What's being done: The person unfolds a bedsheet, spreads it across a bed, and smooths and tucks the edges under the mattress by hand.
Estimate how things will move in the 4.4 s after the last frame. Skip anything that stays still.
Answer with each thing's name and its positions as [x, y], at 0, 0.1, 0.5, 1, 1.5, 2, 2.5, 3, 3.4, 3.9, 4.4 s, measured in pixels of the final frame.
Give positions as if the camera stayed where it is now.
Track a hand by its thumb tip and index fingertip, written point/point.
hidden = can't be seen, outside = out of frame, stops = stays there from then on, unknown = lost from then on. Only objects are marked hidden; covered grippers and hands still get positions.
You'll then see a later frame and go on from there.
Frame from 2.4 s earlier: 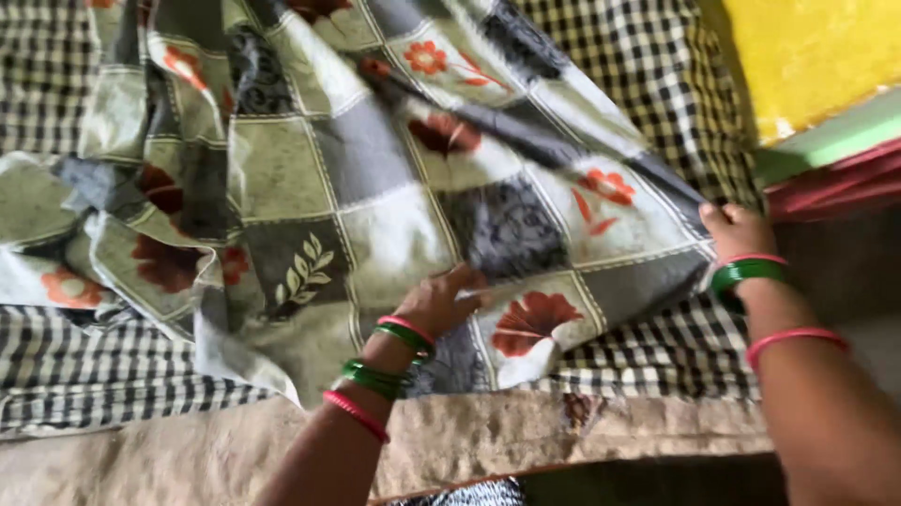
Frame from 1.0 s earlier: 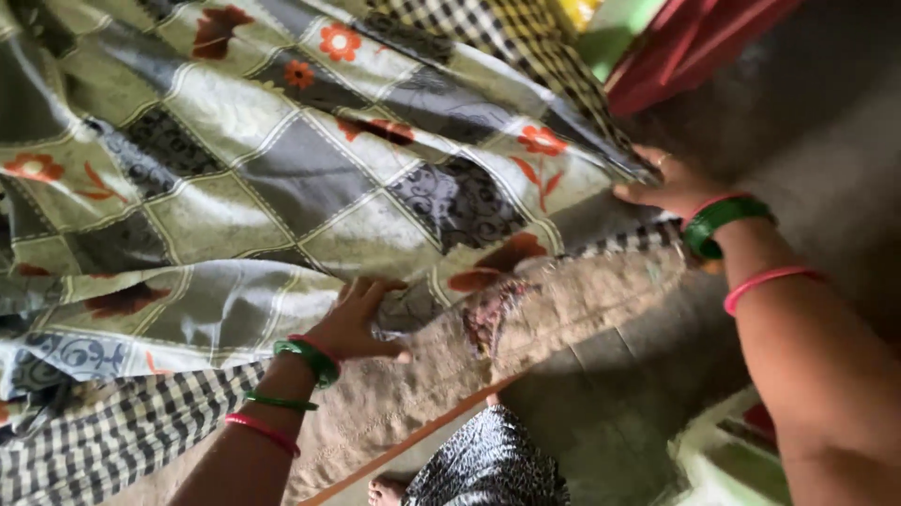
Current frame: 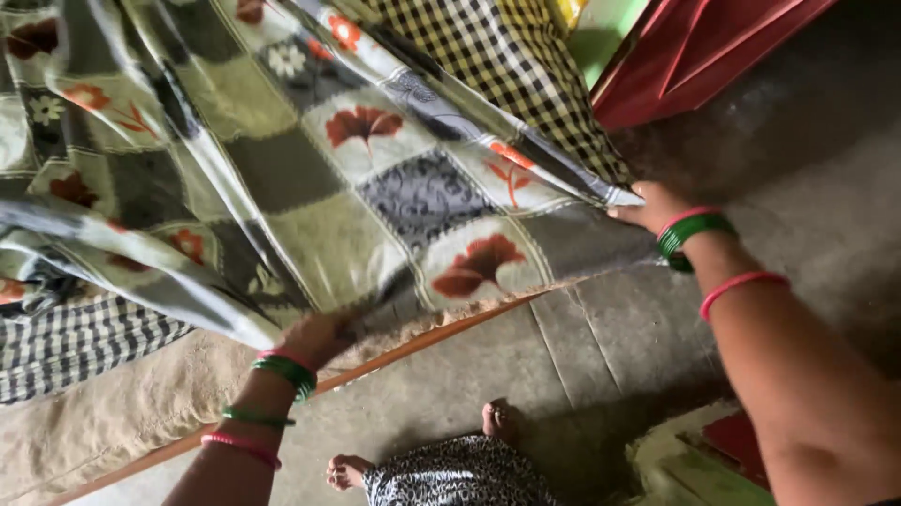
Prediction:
grey floral patchwork bedsheet: [275, 155] [271, 161] [273, 175] [290, 181] [296, 184] [326, 197] [302, 193] [264, 153] [214, 162] [217, 148] [212, 170]
left hand: [357, 337]/[363, 313] [354, 356]/[362, 337] [400, 320]/[390, 293] [421, 370]/[421, 361] [306, 280]/[281, 252] [251, 278]/[182, 270] [214, 394]/[205, 374] [175, 279]/[114, 292] [66, 262]/[13, 231] [79, 248]/[79, 209] [97, 281]/[95, 288]
right hand: [610, 210]/[632, 201] [601, 206]/[619, 186] [491, 242]/[490, 217] [521, 270]/[519, 261] [495, 201]/[492, 173] [306, 262]/[301, 238] [304, 248]/[302, 231] [231, 306]/[203, 273] [208, 272]/[192, 239] [205, 271]/[185, 240] [210, 267]/[191, 236]

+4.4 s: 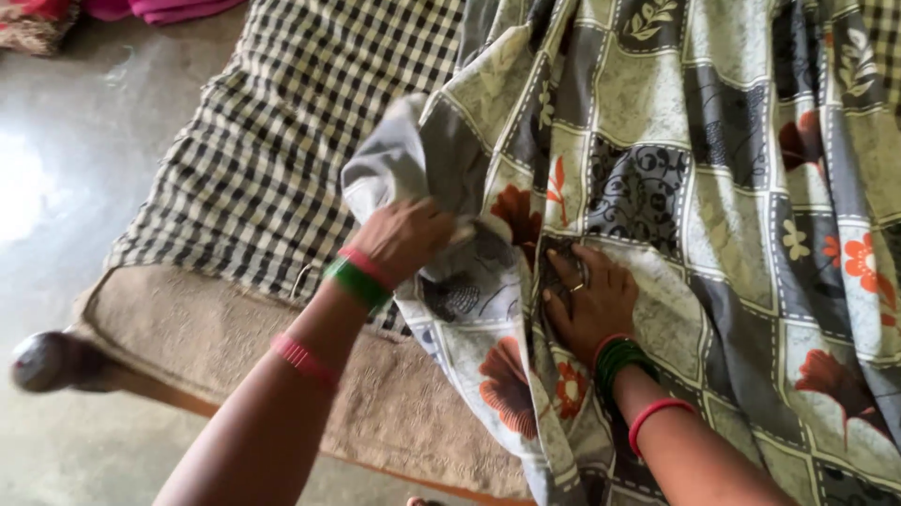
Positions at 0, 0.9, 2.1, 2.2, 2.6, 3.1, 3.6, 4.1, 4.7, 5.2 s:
grey floral patchwork bedsheet: [662, 225] [584, 160] [428, 169] [415, 165] [404, 171] [384, 152] [388, 132] [477, 170] [494, 197] [590, 240]
left hand: [449, 236]/[435, 237] [234, 223]/[232, 201] outside [76, 295]/outside [210, 280]/[199, 265] [220, 267]/[189, 232] [222, 268]/[187, 229] [244, 255]/[230, 221] [425, 272]/[413, 236] [662, 334]/[665, 285]
right hand: [549, 293]/[554, 253] [550, 298]/[554, 256] [178, 426]/[171, 419] [189, 293]/[184, 298] [292, 207]/[293, 199] [187, 88]/[157, 76] [285, 178]/[289, 127] [449, 209]/[466, 191] [662, 307]/[684, 277] [805, 313]/[817, 296]

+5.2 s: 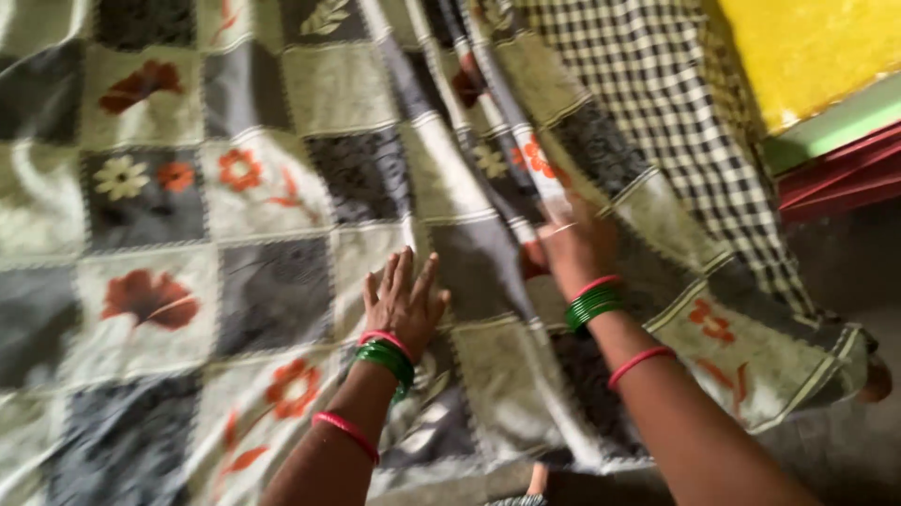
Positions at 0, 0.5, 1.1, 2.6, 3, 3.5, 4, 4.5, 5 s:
grey floral patchwork bedsheet: [352, 239] [423, 224] [481, 182] [617, 165] [628, 174] [608, 184] [523, 179] [449, 214] [399, 216]
left hand: [444, 293]/[432, 251] [545, 220]/[527, 188] [628, 226]/[621, 188] [725, 197]/[721, 191] [720, 206]/[719, 200] [716, 213]/[726, 188] [614, 271]/[624, 244] [520, 328]/[505, 299] [480, 347]/[469, 331]
right hand: [544, 228]/[548, 211] [671, 178]/[672, 176] [718, 241]/[705, 234] [764, 268]/[737, 272] [808, 343]/[786, 326] [814, 293]/[847, 260] [685, 291]/[711, 239] [660, 318]/[675, 290] [639, 340]/[663, 358]

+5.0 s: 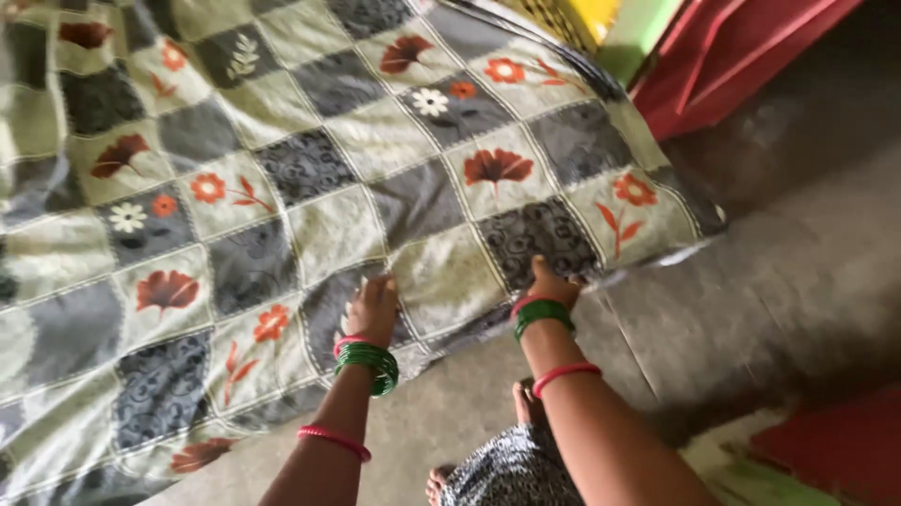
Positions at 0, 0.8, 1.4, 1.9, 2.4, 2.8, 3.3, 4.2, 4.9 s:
grey floral patchwork bedsheet: [303, 197] [325, 181] [333, 181] [352, 193] [313, 209] [294, 228] [298, 232] [310, 230] [289, 246]
left hand: [395, 284]/[388, 276] [549, 227]/[523, 163] [594, 242]/[581, 156] [584, 246]/[563, 199] [415, 253]/[411, 243] [441, 300]/[450, 304] [462, 336]/[460, 324] [427, 336]/[420, 328] [223, 363]/[226, 358]
right hand: [541, 251]/[576, 264] [634, 195]/[586, 208] [645, 174]/[635, 167] [579, 180]/[575, 152] [476, 319]/[436, 263] [475, 292]/[435, 268] [459, 282]/[436, 266] [458, 309]/[391, 258] [317, 347]/[284, 309]

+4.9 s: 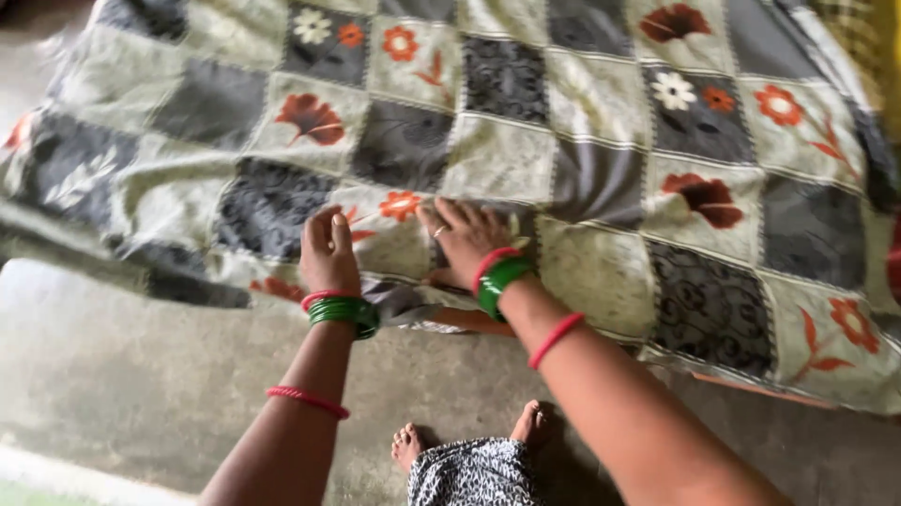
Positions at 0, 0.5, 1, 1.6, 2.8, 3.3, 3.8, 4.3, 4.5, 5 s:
grey floral patchwork bedsheet: [465, 155] [443, 149] [460, 116] [489, 109] [363, 89] [324, 82] [353, 76] [288, 71] [327, 78] [295, 65]
left hand: [347, 223]/[348, 219] [317, 260]/[302, 253] [329, 256]/[340, 252] [254, 230]/[262, 209] [134, 225]/[174, 213] [85, 224]/[118, 220] [140, 175]/[122, 182] [24, 152]/[12, 159] [62, 186]/[56, 190] [59, 192]/[10, 201]
right hand: [429, 261]/[424, 208] [391, 287]/[346, 223] [394, 214]/[358, 185] [433, 171]/[411, 151] [216, 196]/[213, 148] [221, 214]/[167, 163] [154, 183]/[169, 129] [125, 210]/[123, 160] [122, 217]/[113, 170] [123, 219]/[100, 177]

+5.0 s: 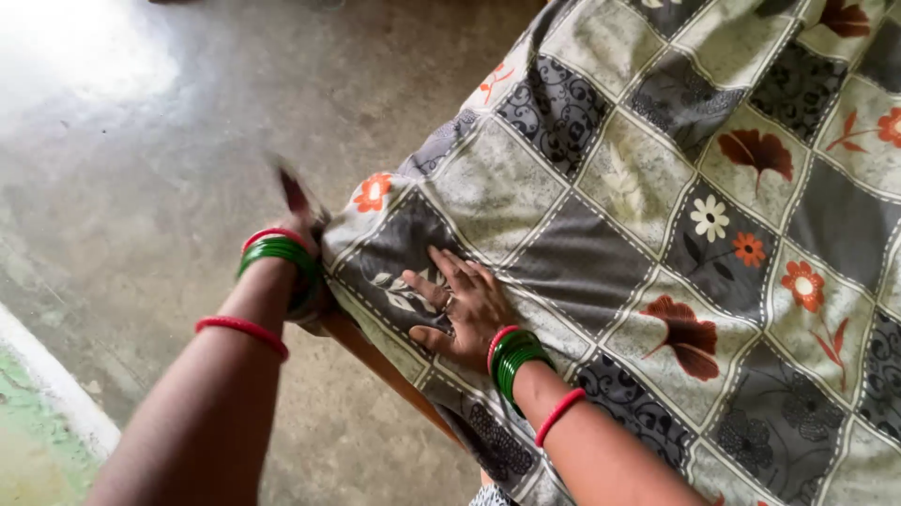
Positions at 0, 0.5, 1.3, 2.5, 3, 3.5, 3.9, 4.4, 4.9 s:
grey floral patchwork bedsheet: [676, 253] [675, 234] [706, 207] [881, 121] stops
left hand: [306, 209]/[255, 194] [351, 209]/[352, 237] [413, 224]/[409, 196] outside outside outside outside outside outside
right hand: [409, 327]/[404, 265] [414, 324]/[411, 264] [431, 199]/[437, 178] outside outside outside outside outside outside

